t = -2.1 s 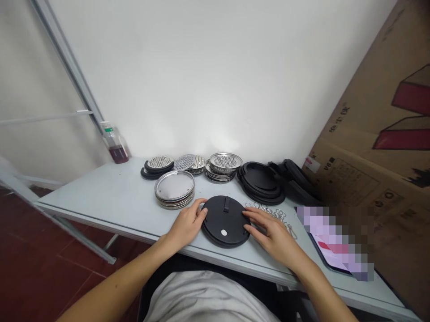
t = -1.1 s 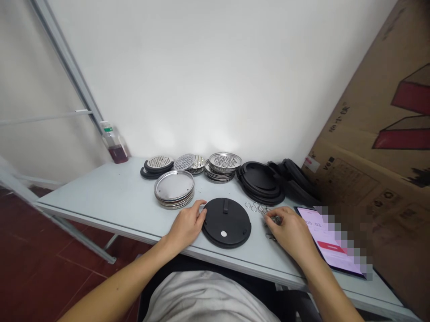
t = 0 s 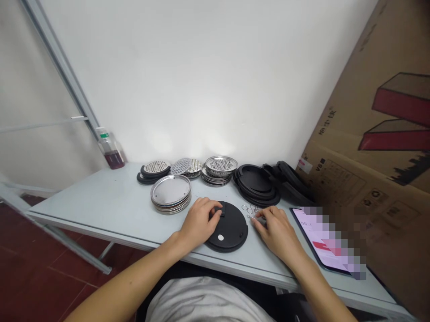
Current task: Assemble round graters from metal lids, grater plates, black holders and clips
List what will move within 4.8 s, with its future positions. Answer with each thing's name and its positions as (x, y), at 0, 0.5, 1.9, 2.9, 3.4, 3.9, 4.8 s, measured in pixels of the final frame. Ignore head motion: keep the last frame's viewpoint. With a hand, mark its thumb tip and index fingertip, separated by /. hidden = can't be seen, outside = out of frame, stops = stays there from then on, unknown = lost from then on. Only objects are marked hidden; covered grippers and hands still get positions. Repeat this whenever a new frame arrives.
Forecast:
small metal clip: hidden hidden (254, 220) (254, 222) (226, 206) (220, 214) (221, 214)
left hand: (219, 210)/(222, 209) (243, 208)/(243, 205) (215, 215)/(219, 216) (215, 216)/(220, 216) (216, 215)/(219, 213) (218, 216)/(221, 213) (218, 216)/(223, 212)
right hand: (256, 219)/(257, 220) (258, 221)/(255, 223) (264, 226)/(255, 221) (261, 226)/(254, 224) (226, 205)/(226, 204) (220, 209)/(221, 211) (222, 216)/(217, 218)

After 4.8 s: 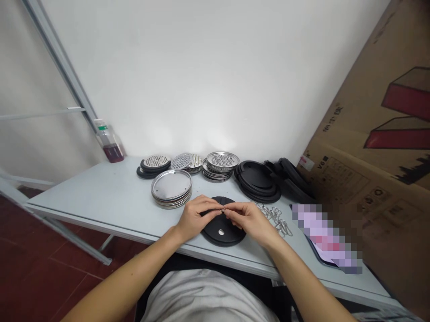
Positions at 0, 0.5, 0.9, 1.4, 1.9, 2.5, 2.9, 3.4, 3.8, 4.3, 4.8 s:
small metal clip: (222, 209) (223, 202) (221, 206) (223, 209) (223, 211) (221, 207) (223, 205) (221, 208) (223, 215) (222, 207) (225, 191)
left hand: (220, 211)/(224, 208) (217, 205)/(219, 200) (218, 207)/(220, 205) (220, 212)/(224, 207) (222, 214)/(225, 210) (218, 208)/(222, 204) (214, 204)/(216, 203) (218, 209)/(222, 206) (219, 213)/(223, 213) (221, 207)/(222, 206) (221, 191)/(225, 190)
right hand: (223, 211)/(218, 213) (228, 205)/(221, 205) (226, 207)/(219, 207) (227, 209)/(221, 212) (227, 209)/(221, 216) (227, 208)/(220, 209) (226, 205)/(224, 210) (225, 208)/(220, 209) (216, 222)/(213, 204) (225, 209)/(220, 207) (233, 196)/(225, 193)

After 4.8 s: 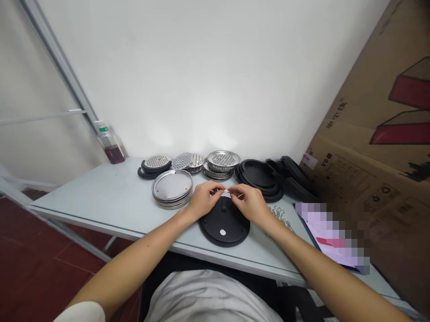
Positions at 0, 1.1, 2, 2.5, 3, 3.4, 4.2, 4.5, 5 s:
left hand: (222, 191)/(227, 190) (220, 196)/(226, 195) (219, 198)/(224, 197) (218, 197)/(224, 196) (219, 199)/(223, 199) (218, 199)/(224, 198) stops
right hand: (235, 196)/(227, 193) (233, 200)/(225, 198) (233, 198)/(223, 197) (233, 198)/(223, 198) (233, 201)/(224, 201) (233, 201)/(225, 203) stops

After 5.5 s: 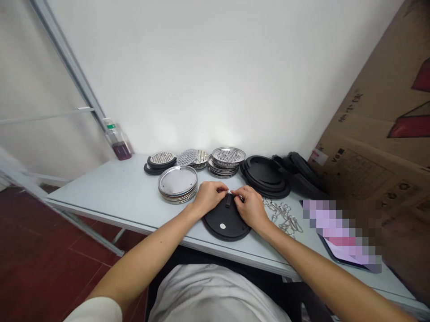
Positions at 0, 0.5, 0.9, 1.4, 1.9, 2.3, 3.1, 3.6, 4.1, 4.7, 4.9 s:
left hand: (225, 191)/(229, 191) (223, 193)/(229, 192) (225, 193)/(230, 192) (225, 193)/(231, 194) (225, 192)/(232, 191) (234, 214)/(234, 187) (236, 248)/(232, 204) (236, 247)/(232, 204) (232, 253)/(234, 205) (233, 244)/(234, 207) (231, 235)/(232, 203)
right hand: (238, 196)/(229, 196) (237, 196)/(230, 198) (237, 197)/(231, 199) (237, 197)/(233, 200) (238, 195)/(233, 195) (240, 195)/(233, 189) (237, 195)/(235, 194) (238, 193)/(238, 196) (241, 192)/(237, 188) (239, 189)/(237, 195) (241, 184)/(238, 194)

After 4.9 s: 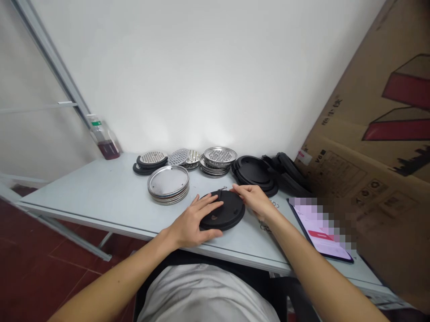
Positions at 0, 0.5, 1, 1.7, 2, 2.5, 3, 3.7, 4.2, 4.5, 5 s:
round black holder with perforated metal grater plate: (221, 210) (216, 200) (214, 194) (223, 198) (225, 208) (224, 212) (223, 212) (224, 213) (223, 212) (224, 209) (231, 207)
left hand: (222, 235)/(223, 203) (210, 210)/(217, 192) (198, 197)/(203, 181) (221, 230)/(205, 180) (214, 235)/(205, 185) (214, 242)/(209, 191) (215, 241)/(212, 191) (215, 238)/(212, 189) (215, 237)/(212, 189) (214, 238)/(213, 188) (215, 231)/(216, 197)
right hand: (232, 185)/(230, 194) (238, 179)/(229, 181) (225, 193)/(221, 183) (235, 182)/(235, 177) (231, 185)/(229, 182) (227, 190)/(224, 189) (230, 217)/(227, 185) (233, 235)/(232, 195) (232, 233)/(233, 193) (232, 229)/(235, 192) (250, 200)/(249, 189)

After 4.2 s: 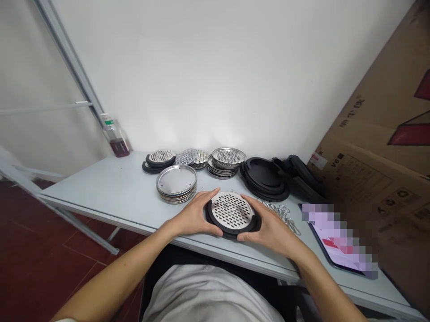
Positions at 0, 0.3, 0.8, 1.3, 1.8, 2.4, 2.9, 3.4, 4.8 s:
round black holder with perforated metal grater plate: (231, 214) (232, 210) (239, 209) (246, 215) (244, 213) (237, 215) (233, 217) (231, 217) (199, 194)
left hand: (222, 239)/(220, 189) (222, 239)/(221, 188) (223, 232)/(225, 198) (226, 239)/(226, 209) (226, 238)/(225, 202) (232, 251)/(225, 202) (231, 250)/(228, 201) (228, 247)/(222, 201) (198, 225)/(198, 194)
right hand: (240, 236)/(241, 195) (240, 232)/(244, 193) (260, 203)/(259, 191) (262, 203)/(255, 189) (262, 203)/(255, 191) (256, 207)/(250, 191) (244, 211)/(247, 192) (238, 251)/(241, 199) (237, 245)/(239, 209)

